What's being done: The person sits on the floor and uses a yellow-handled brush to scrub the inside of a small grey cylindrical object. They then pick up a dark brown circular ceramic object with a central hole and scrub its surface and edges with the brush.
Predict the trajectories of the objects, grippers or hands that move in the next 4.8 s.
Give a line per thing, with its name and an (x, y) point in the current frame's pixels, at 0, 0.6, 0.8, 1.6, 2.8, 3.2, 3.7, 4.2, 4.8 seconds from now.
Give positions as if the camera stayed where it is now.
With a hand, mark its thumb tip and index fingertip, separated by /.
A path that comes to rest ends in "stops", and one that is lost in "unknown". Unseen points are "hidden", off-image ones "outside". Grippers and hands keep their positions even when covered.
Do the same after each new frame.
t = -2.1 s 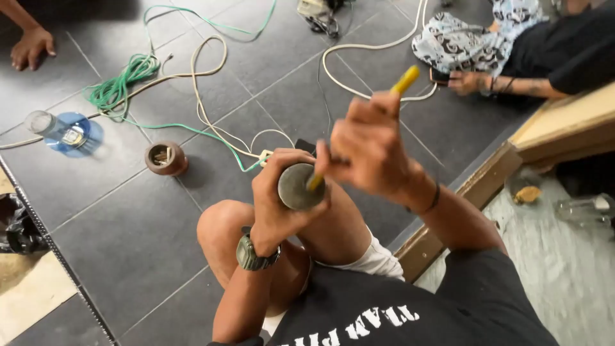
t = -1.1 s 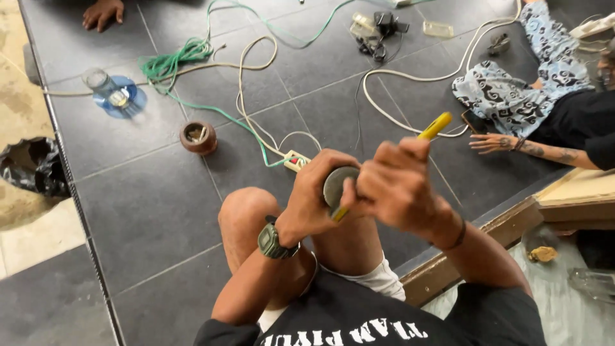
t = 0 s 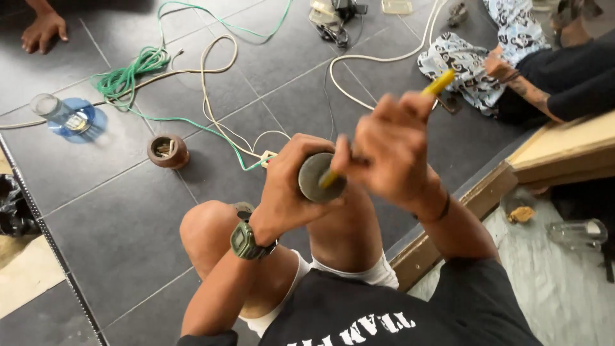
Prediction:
yellow-handled brush: (388, 128) (384, 129) (379, 97) (309, 116) (338, 116) (338, 109) (315, 126) (317, 133) (327, 121)
grey cylindrical object: (322, 178) (313, 165) (295, 169) (258, 171) (290, 181) (287, 178) (265, 172) (262, 180) (260, 173)
left hand: (342, 189)/(334, 154) (340, 182)/(326, 144) (320, 176)/(306, 144) (287, 178)/(264, 146) (314, 188)/(300, 161) (312, 182)/(298, 154) (290, 184)/(276, 145) (289, 190)/(275, 151) (291, 179)/(269, 149)
right hand: (343, 133)/(374, 159) (332, 146)/(366, 164) (321, 108)/(360, 132) (255, 140)/(297, 147) (289, 139)/(314, 146) (287, 121)/(314, 138) (267, 147)/(297, 155) (269, 161)/(298, 165) (286, 134)/(311, 150)

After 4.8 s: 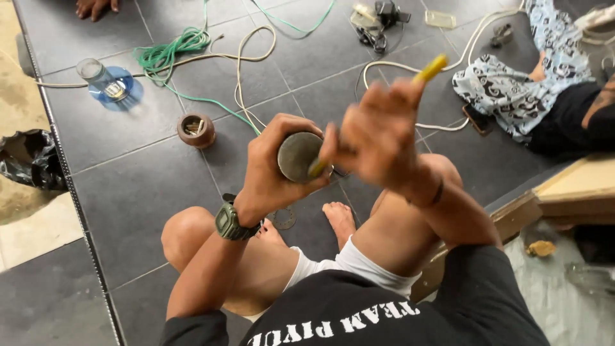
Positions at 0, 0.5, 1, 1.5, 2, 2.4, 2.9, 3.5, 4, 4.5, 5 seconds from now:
yellow-handled brush: (378, 116) (388, 96) (362, 133) (384, 97) (357, 134) (355, 125) (376, 115) (383, 101) (364, 119) (365, 136) (401, 108)
left hand: (330, 169)/(316, 135) (327, 158)/(310, 129) (317, 145)/(316, 133) (332, 163)/(316, 133) (326, 159)/(324, 139) (337, 168)/(325, 136) (339, 170)/(326, 131) (336, 167)/(321, 133) (330, 165)/(313, 133) (325, 165)/(315, 140) (332, 170)/(321, 141)
right hand: (334, 124)/(356, 143) (341, 93)/(367, 124) (314, 141)/(342, 166) (338, 94)/(365, 124) (309, 141)/(340, 167) (313, 131)/(338, 160) (329, 119)/(348, 140) (338, 100)/(355, 125) (319, 124)/(342, 147) (305, 160)/(338, 170) (348, 107)/(372, 131)

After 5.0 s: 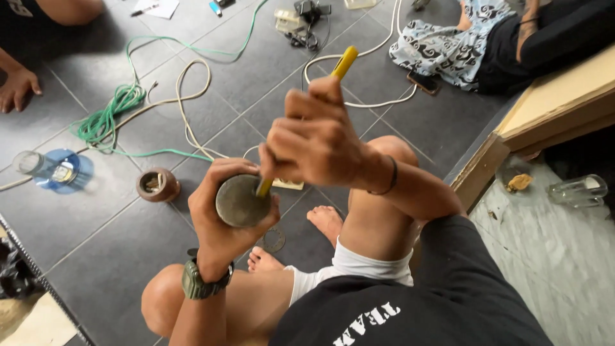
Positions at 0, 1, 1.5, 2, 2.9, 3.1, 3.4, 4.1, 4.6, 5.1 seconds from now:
yellow-handled brush: (307, 122) (276, 147) (290, 112) (278, 145) (176, 200) (140, 212) (154, 208) (277, 129) (301, 141) (351, 59)
grey cylindrical object: (242, 201) (236, 208) (240, 201) (242, 192) (163, 254) (148, 272) (147, 269) (232, 203) (258, 172) (258, 167)
left hand: (275, 197)/(251, 176) (269, 209)/(244, 180) (272, 196)/(242, 174) (274, 194)/(244, 164) (200, 243)/(134, 238) (181, 259)/(124, 253) (171, 249)/(144, 234) (261, 196)/(232, 177) (283, 165)/(270, 148) (292, 160)/(265, 144)
right hand: (256, 140)/(291, 152) (229, 189)/(274, 181) (245, 125)/(286, 144) (238, 169)/(280, 183) (139, 205)/(186, 203) (115, 248)/(165, 240) (116, 272)/(176, 249) (229, 161)/(265, 166) (260, 162)/(284, 176) (334, 45)/(348, 60)

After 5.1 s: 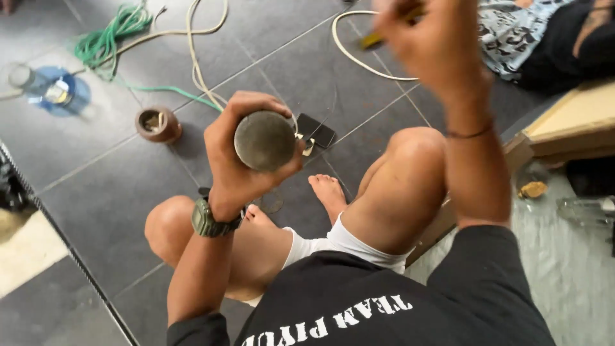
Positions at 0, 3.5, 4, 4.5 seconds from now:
yellow-handled brush: (399, 23) hidden (254, 167) (296, 120)
grey cylindrical object: (264, 140) (266, 151) (252, 164) (248, 178)
left hand: (305, 139)/(278, 114) (296, 155)/(268, 122) (283, 164)/(266, 128) (295, 176)/(270, 141)

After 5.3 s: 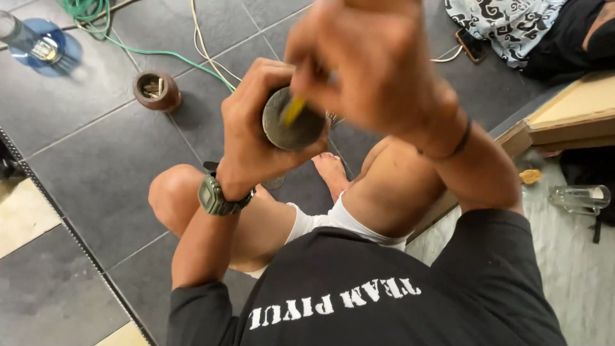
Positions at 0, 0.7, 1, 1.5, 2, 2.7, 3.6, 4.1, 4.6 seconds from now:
yellow-handled brush: (306, 94) (324, 92) (320, 95) (302, 107) (292, 118) (358, 37) (345, 72) (358, 19) (358, 19)
grey cylindrical object: (293, 119) (270, 119) (266, 113) (282, 117) (277, 121) (269, 113) (262, 118) (266, 118) (270, 117)
left hand: (326, 127)/(305, 86) (312, 129)/(297, 90) (311, 127)/(291, 87) (314, 123)/(295, 88) (315, 125)/(292, 86) (305, 117)/(281, 82) (309, 131)/(278, 82) (306, 121)/(276, 82) (306, 124)/(277, 90)
right hand: (302, 56)/(307, 73) (281, 96)/(288, 114) (276, 104)/(284, 118) (307, 66)/(314, 85) (285, 85)/(312, 102) (291, 55)/(299, 74) (298, 90)/(307, 96) (292, 47)/(292, 68) (290, 61)/(289, 75)

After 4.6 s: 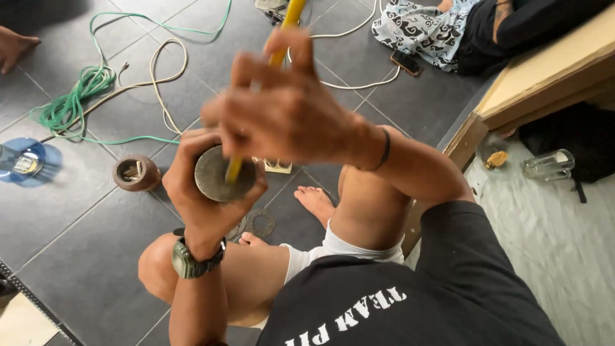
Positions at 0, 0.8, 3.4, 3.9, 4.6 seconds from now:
yellow-handled brush: (265, 85) (251, 94) hidden hidden (308, 70)
grey cylindrical object: (225, 173) (215, 171) (187, 225) stops
left hand: (259, 170)/(225, 150) (258, 172)/(227, 141) (204, 222)/(186, 221) (208, 226)/(177, 226) (237, 229)/(210, 217)
right hand: (222, 128)/(224, 138) (215, 140)/(226, 148) unknown

